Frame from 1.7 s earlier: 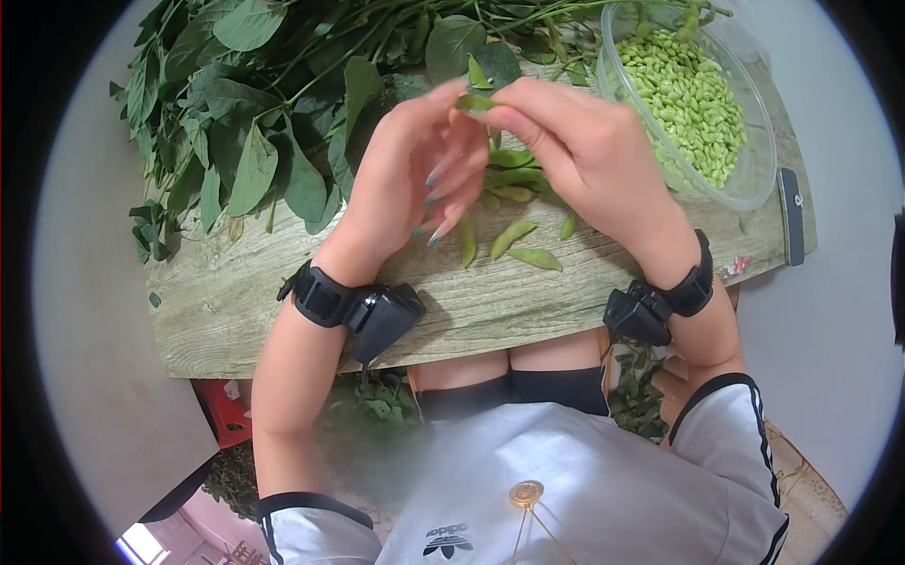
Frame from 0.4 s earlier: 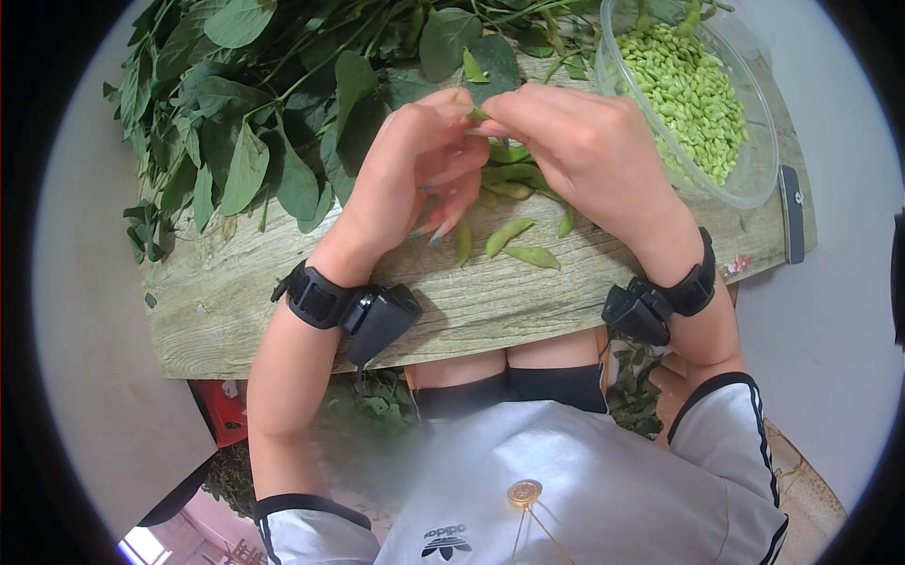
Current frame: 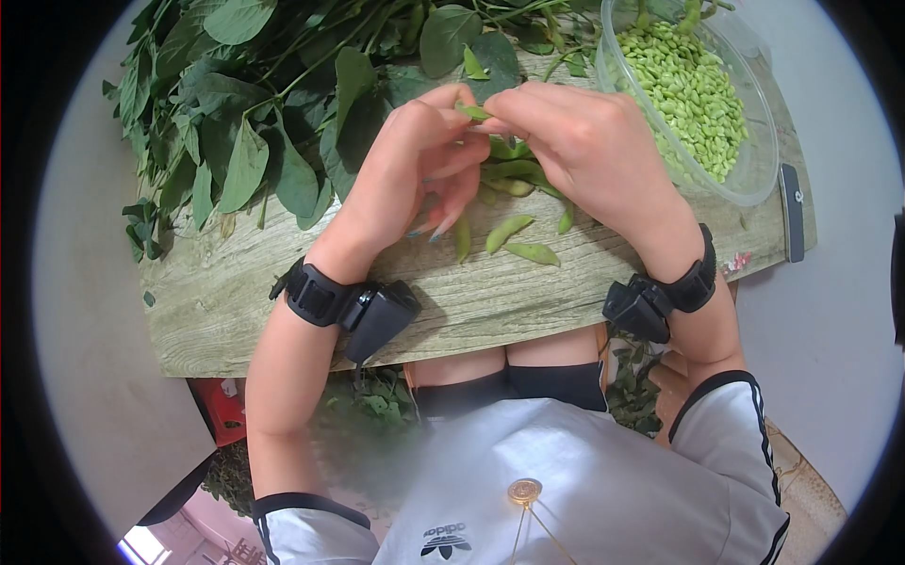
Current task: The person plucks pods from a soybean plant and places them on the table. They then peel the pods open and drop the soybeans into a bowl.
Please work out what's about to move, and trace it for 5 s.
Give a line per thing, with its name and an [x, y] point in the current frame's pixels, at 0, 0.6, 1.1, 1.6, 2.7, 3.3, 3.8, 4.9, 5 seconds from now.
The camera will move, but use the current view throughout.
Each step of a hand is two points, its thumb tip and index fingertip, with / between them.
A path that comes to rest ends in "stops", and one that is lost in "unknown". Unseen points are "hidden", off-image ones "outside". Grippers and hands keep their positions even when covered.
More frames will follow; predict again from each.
green soybean pod: [475, 113] [469, 107] [468, 111] [466, 113] [478, 89] [494, 87] [434, 49] hidden hidden
left hand: [448, 108]/[477, 134] [455, 109]/[493, 131] [442, 112]/[479, 132] [444, 119]/[477, 133] [469, 104]/[472, 140] [471, 92]/[494, 128] [392, 53]/[430, 98] [373, 58]/[426, 41] [400, 51]/[445, 47]
right hand: [518, 130]/[503, 118] [502, 133]/[497, 125] [521, 141]/[488, 119] [489, 136]/[497, 128] [501, 98]/[512, 124] [505, 94]/[508, 151] [706, 35]/[660, 54] [504, 129]/[483, 97] [500, 126]/[479, 95]

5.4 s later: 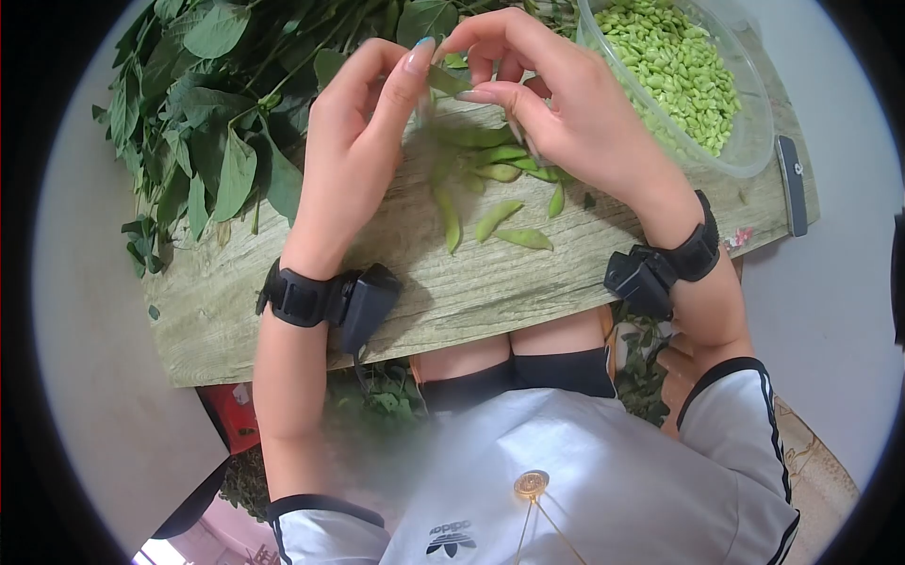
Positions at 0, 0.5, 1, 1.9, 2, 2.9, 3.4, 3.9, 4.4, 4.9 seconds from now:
green soybean pod: [448, 82] [506, 30] [470, 71] [454, 79] [453, 82] [438, 78] [437, 85] [440, 84] stops
left hand: [423, 61]/[416, 79] [432, 59]/[473, 68] [437, 66]/[435, 136] [417, 81]/[436, 132] [415, 82]/[432, 135] [397, 80]/[420, 126] [394, 84]/[456, 117] [398, 77]/[435, 128] [397, 84]/[418, 134] [403, 78]/[423, 137]
right hand: [484, 89]/[473, 54] [482, 58]/[449, 44] [488, 91]/[452, 50] [475, 100]/[469, 77] [481, 101]/[470, 75] [462, 106]/[481, 77] [476, 102]/[482, 83] [475, 112]/[485, 88] stops

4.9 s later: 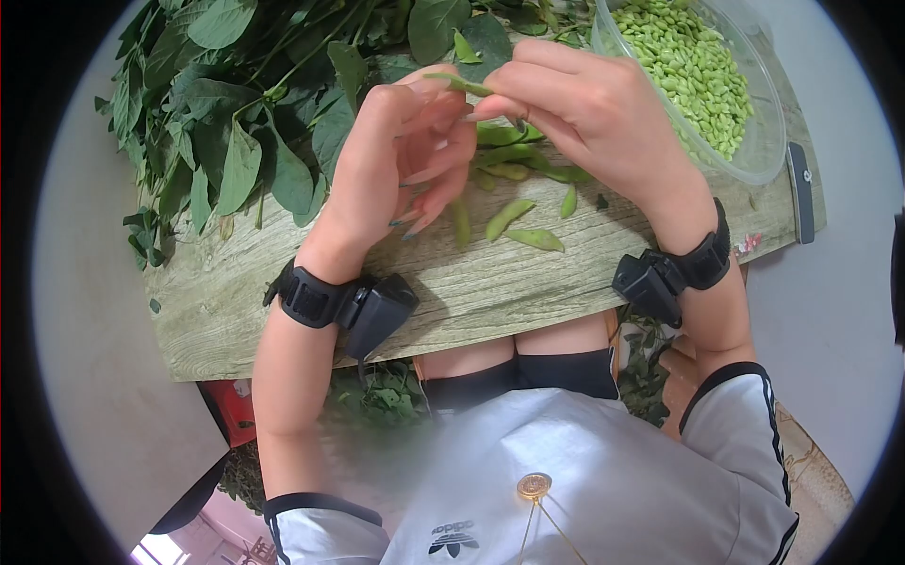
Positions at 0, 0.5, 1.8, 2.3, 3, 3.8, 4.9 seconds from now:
left hand: [418, 72]/[437, 133] [415, 76]/[447, 128] [431, 89]/[461, 126] [443, 98]/[474, 120] [456, 97]/[480, 123] [472, 92]/[484, 100] outside
right hand: [490, 114]/[502, 89] [491, 112]/[502, 84] [491, 117]/[497, 107] [481, 63]/[484, 136] [485, 75]/[507, 125] [492, 85]/[500, 103] [518, 39]/outside

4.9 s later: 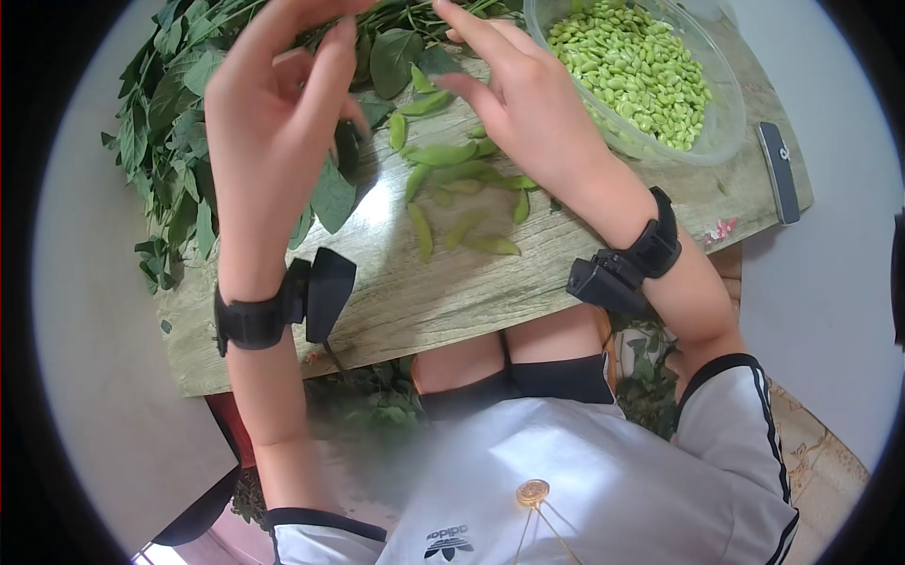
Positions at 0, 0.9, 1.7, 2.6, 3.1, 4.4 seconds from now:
green soybean pod: [441, 154] [401, 140] [397, 121] [393, 102] [318, 96] [318, 96]
green soybean pod: hidden hidden [404, 149] [404, 149] [404, 149] [406, 122]
left hand: [356, 13]/outside [394, 128]/[405, 148] [381, 109]/[420, 123] [366, 99]/[386, 141] [325, 83]/[374, 100] [371, 97]/[398, 163]
right hand: [446, 70]/[444, 11] [411, 117]/[405, 80] [412, 138]/[402, 108] [416, 120]/[428, 118] [440, 129]/[436, 99] [420, 123]/[407, 91]

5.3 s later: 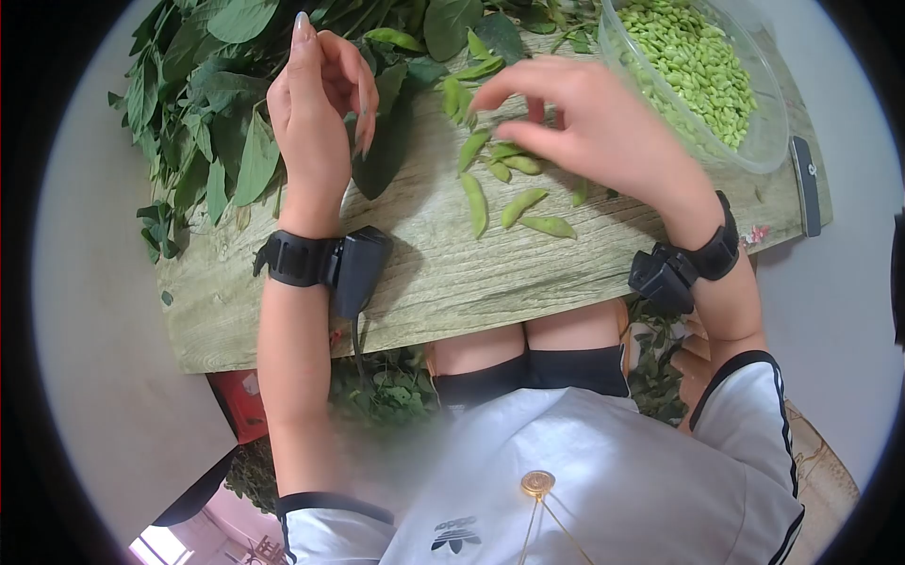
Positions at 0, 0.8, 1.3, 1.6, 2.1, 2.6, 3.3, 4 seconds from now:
plump green soybean pod: hidden [476, 78] [485, 41] [538, 23] [484, 62] [486, 67] [471, 86] [466, 91]
left hand: [295, 27]/[348, 75] [450, 61]/[444, 121] [443, 55]/[491, 87] [443, 56]/[478, 112] [459, 70]/[480, 111] [452, 70]/[466, 131] [443, 86]/[487, 107] [440, 86]/[475, 113]
right hand: [508, 127]/[493, 104] [492, 95]/[483, 89] [495, 66]/[464, 25] [517, 36]/[496, 15] [481, 104]/[487, 69] [510, 78]/[495, 59] [499, 94]/[495, 76] [477, 110]/[513, 134]

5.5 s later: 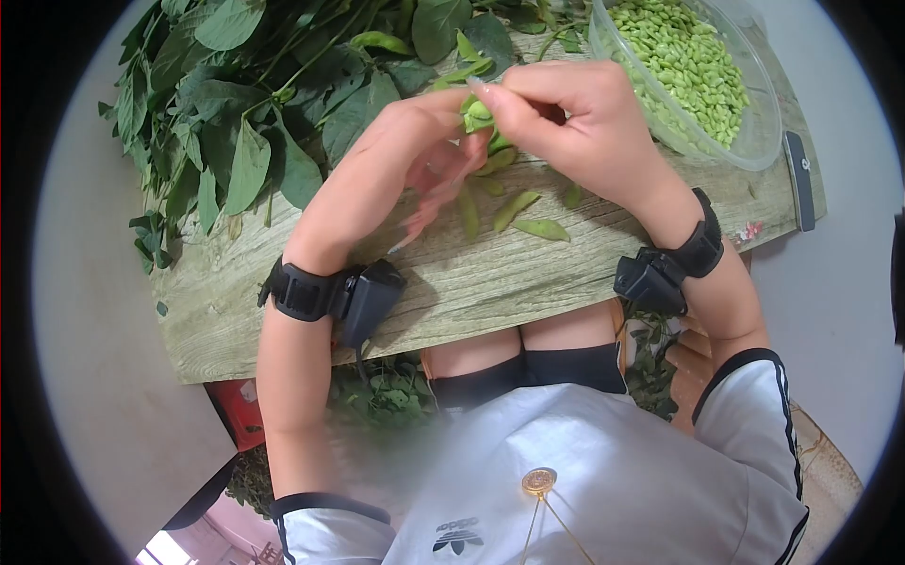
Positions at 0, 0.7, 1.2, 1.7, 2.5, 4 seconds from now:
plump green soybean pod: [477, 114] [479, 99] [470, 94] [472, 111] [390, 314] hidden
left hand: [448, 101]/[474, 137] [455, 117]/[495, 130] [466, 110]/[498, 129] [454, 107]/[490, 140] [380, 68]/[431, 69] [339, 13]/[389, 9]
right hand: [485, 103]/[499, 126] [489, 96]/[512, 113] [480, 96]/[485, 110] [480, 98]/[488, 109] [493, 326]/[423, 305] [581, 151]/[545, 113]

